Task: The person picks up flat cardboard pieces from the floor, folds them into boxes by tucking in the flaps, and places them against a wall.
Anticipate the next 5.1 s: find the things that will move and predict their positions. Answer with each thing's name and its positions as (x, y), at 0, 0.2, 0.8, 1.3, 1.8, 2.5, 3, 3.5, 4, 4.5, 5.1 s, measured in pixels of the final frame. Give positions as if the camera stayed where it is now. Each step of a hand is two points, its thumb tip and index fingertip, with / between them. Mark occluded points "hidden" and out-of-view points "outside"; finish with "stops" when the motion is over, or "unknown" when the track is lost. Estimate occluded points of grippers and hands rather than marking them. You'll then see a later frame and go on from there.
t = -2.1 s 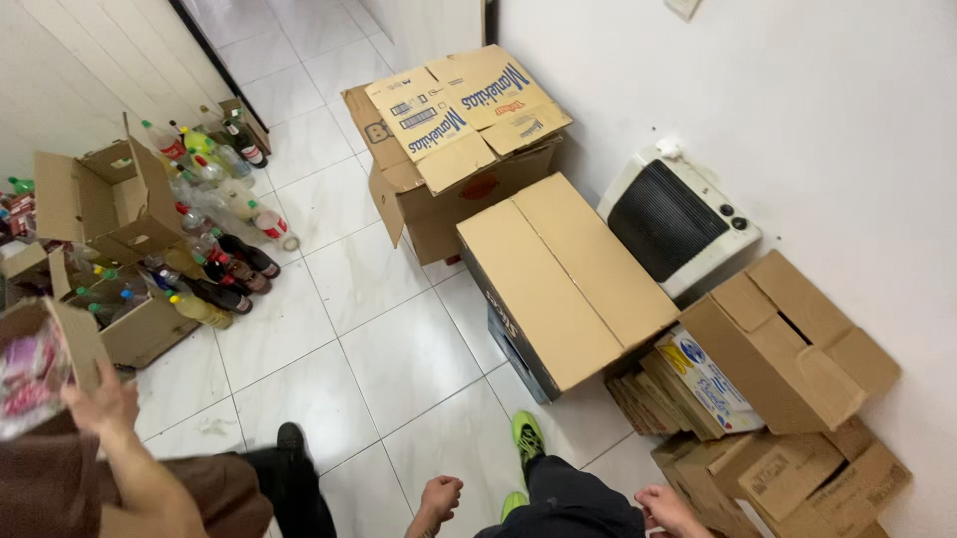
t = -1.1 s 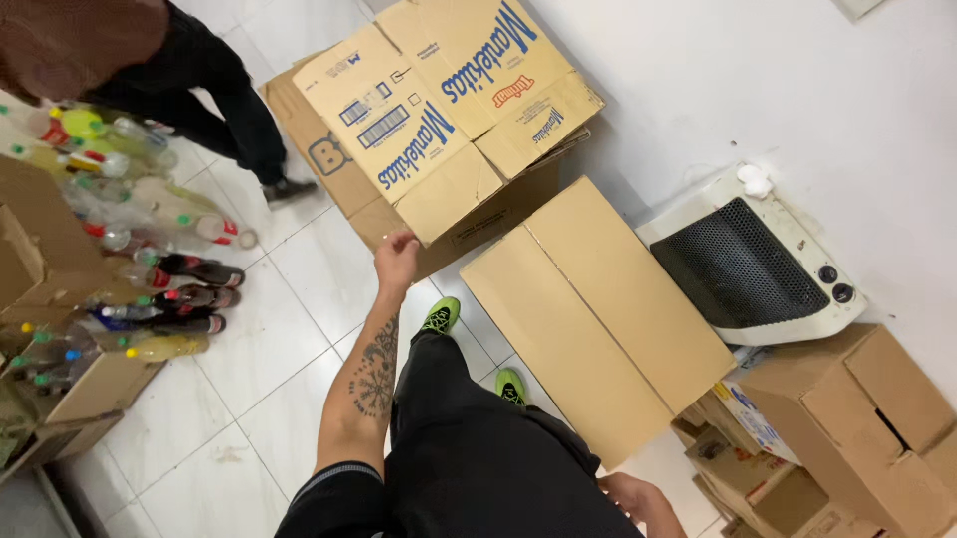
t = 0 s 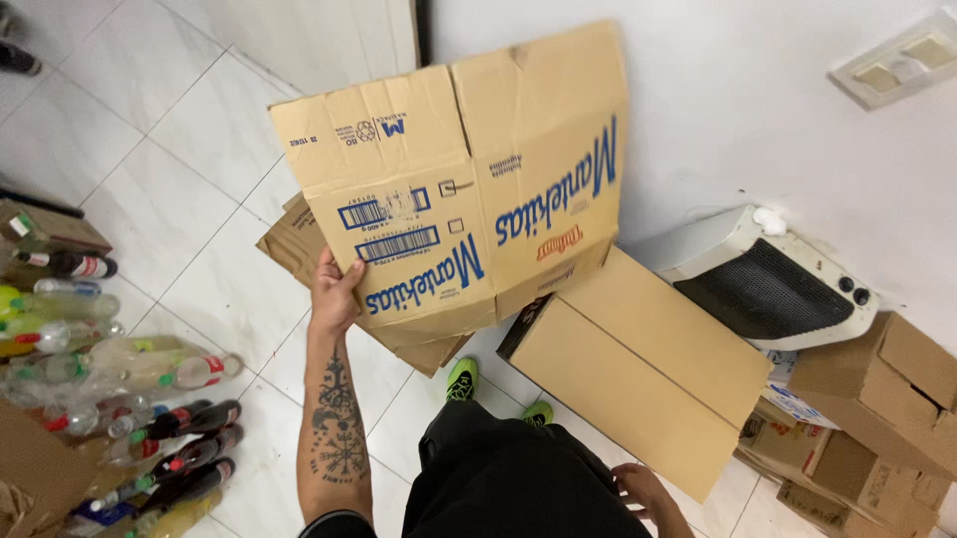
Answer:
Mantekitas cardboard box: (461, 187) (541, 231) (682, 336) (712, 355) (721, 360) (712, 358) (702, 359) (707, 364) (702, 387) stops
left hand: (367, 261)/(357, 237) (408, 255)/(409, 226) (572, 274)/(590, 243) (662, 287)/(650, 222) (670, 266)/(711, 261) (671, 256)/(731, 235) (680, 285)/(748, 262) (747, 301)/(753, 242) (728, 326)/(708, 313) (714, 374)/(746, 390) (684, 356)/(727, 353)
right hand: (623, 471)/(610, 472) (660, 417)/(664, 411) (762, 441)/(805, 430) (728, 460)/(779, 444) (765, 481)/(868, 475) (756, 512)/(779, 526) (772, 428)/(796, 413) (742, 381)/(792, 389) (825, 424)/(806, 420) (849, 440)/(817, 434) (820, 423)/(837, 404)

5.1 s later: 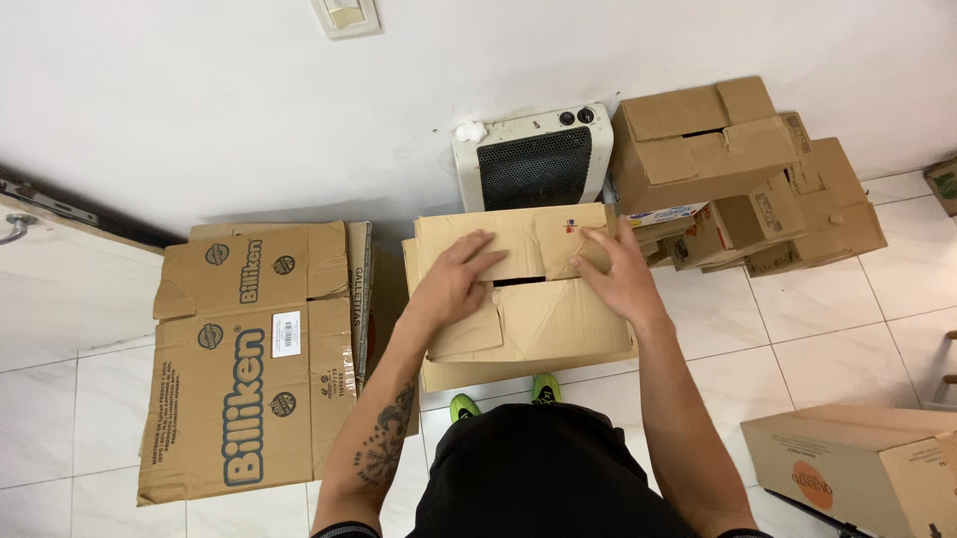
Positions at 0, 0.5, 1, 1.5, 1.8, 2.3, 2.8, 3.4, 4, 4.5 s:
Mantekitas cardboard box: (523, 284) (524, 286) (527, 284) (523, 279) (499, 227) (505, 259) (497, 271) (497, 274) (508, 282) (498, 293)
left hand: (481, 286)/(505, 255) (444, 274)/(429, 261) (455, 303)/(431, 262) (406, 300)/(416, 263) (363, 280)/(401, 279) (405, 289)/(416, 266) (400, 304)/(407, 288) (434, 239)/(447, 220) (417, 245)/(428, 222) (412, 250)/(430, 223)
right hand: (570, 254)/(582, 224) (566, 260)/(591, 240) (569, 254)/(598, 251) (613, 237)/(622, 220) (657, 242)/(613, 253) (579, 306)/(593, 262) (584, 321)/(605, 298) (485, 315)/(495, 289) (552, 365)/(561, 342) (572, 395)/(582, 371)

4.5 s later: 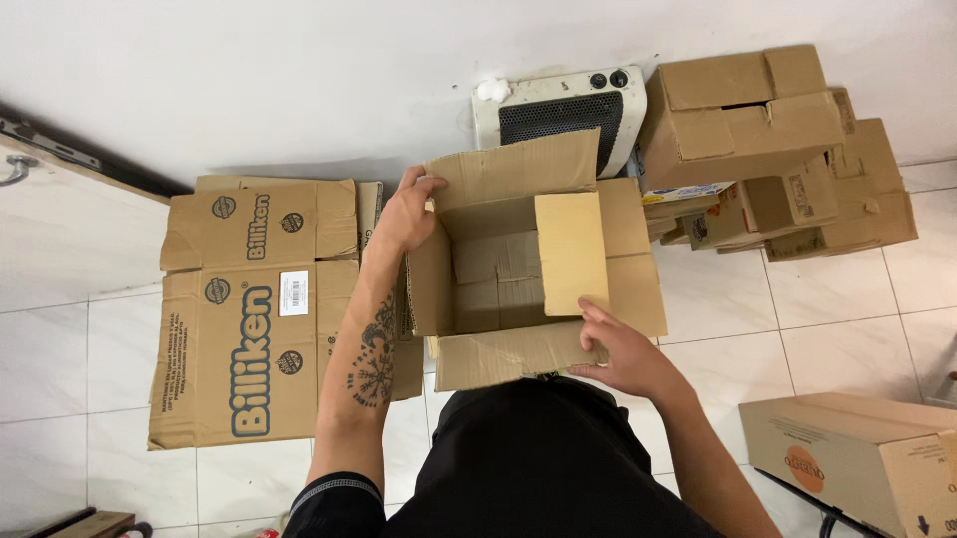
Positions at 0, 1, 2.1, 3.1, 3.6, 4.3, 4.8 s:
Mantekitas cardboard box: (511, 266) (528, 243) (544, 261) (539, 263) (536, 264) stops
left hand: (423, 215)/(444, 187) (487, 189)/(477, 179) (489, 233)/(478, 233) (546, 293)/(541, 260) (543, 303)/(524, 282) (518, 294)/(478, 246) (475, 288)/(452, 287)
right hand: (580, 375)/(592, 351) (553, 232)/(574, 198) (615, 194)/(620, 193) (574, 210)/(599, 201) (583, 217)/(586, 207) (561, 275)/(611, 213) (560, 279)/(608, 227)

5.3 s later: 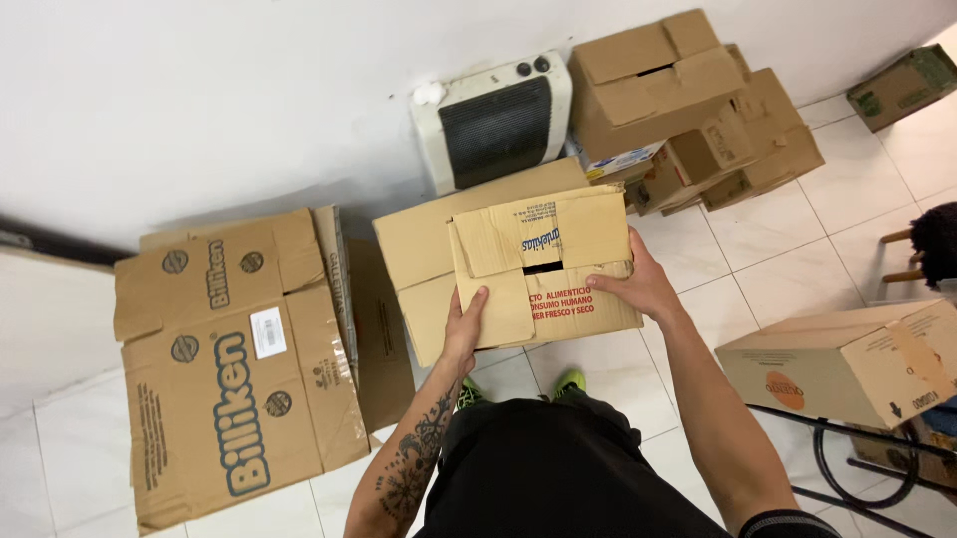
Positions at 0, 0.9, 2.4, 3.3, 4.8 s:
Mantekitas cardboard box: (543, 269) (779, 292) (852, 110) (772, 100) (787, 78)
left hand: (482, 285)/(459, 285) (769, 256)/(727, 241) (881, 54)/(840, 39) (799, 75)/(797, 51) (709, 350)/(687, 345)
right hand: (578, 280)/(619, 222) (899, 324)/(922, 321) outside/(939, 112) (851, 97)/(831, 125) (738, 245)/(723, 243)

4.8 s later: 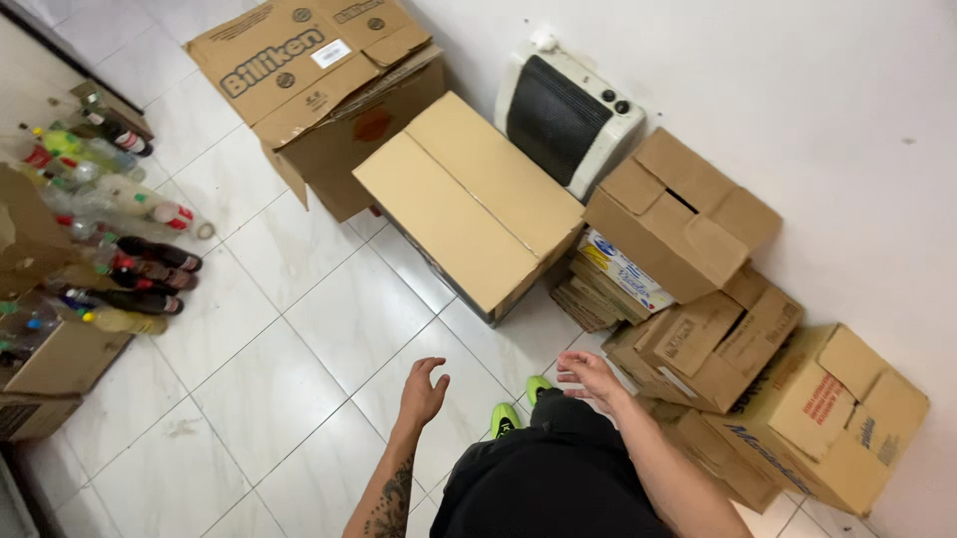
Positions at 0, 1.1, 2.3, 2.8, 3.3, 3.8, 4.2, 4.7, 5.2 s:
Billiken cardboard box: (307, 52) (307, 52) (293, 38) (266, 12) (405, 112) (472, 136) (460, 138) (461, 105) (451, 102)
left hand: (447, 377)/(447, 361) (347, 237)/(348, 230) (251, 85)/(241, 98) (211, 75)/(206, 61) (265, 81)/(265, 55) (358, 56)/(365, 40) (354, 60)/(354, 52) (369, 34)/(392, 28) (401, 38)/(429, 23)
right hand: (557, 360)/(559, 357) (473, 264)/(476, 271) (411, 276)/(417, 286) (425, 267)/(425, 275) (532, 188)/(561, 182) (540, 226)/(587, 220) (517, 225)/(569, 214) (496, 178)/(542, 172) (457, 176)/(472, 183)

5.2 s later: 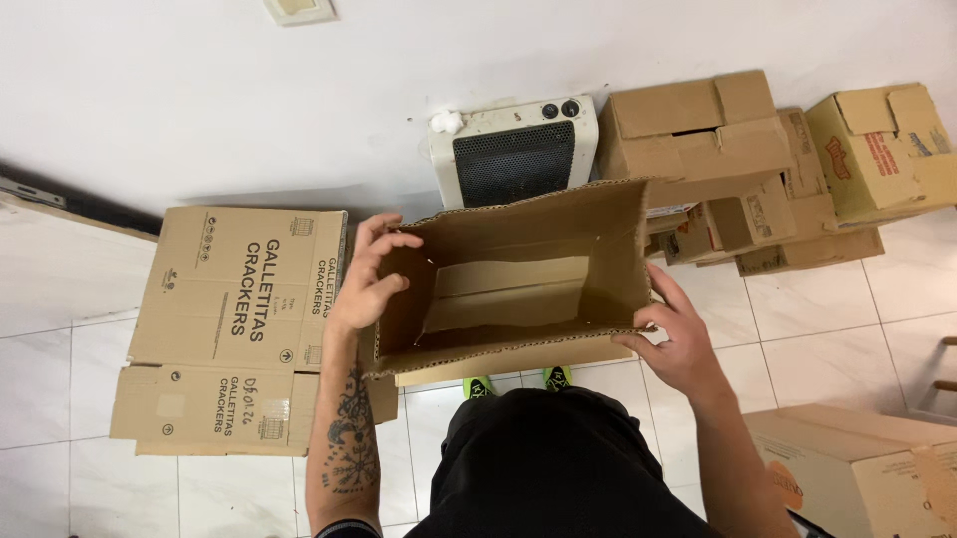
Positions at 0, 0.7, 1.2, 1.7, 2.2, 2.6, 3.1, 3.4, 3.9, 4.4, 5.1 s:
Billiken cardboard box: (511, 281) (497, 290) (509, 292) (528, 289) (540, 292) (538, 296) (544, 295) (541, 294) (531, 293) (528, 297) (525, 247)
left hand: (403, 281)/(420, 244) (365, 269)/(384, 222) (385, 273)/(398, 234) (455, 245)/(419, 231) (459, 255)/(438, 257) (461, 291)/(446, 281) (492, 290)/(528, 277) (492, 287)/(523, 284) (432, 272)/(457, 256) (402, 274)/(416, 279) (357, 289)/(376, 267)
right hand: (616, 337)/(641, 330) (634, 364)/(644, 363) (622, 294)/(632, 295) (580, 285)/(639, 230) (617, 272)/(644, 262) (648, 266)/(646, 286) (661, 263)/(658, 282) (629, 262)/(644, 270) (608, 258)/(644, 234) (658, 268)/(632, 285) (679, 250)/(655, 241)

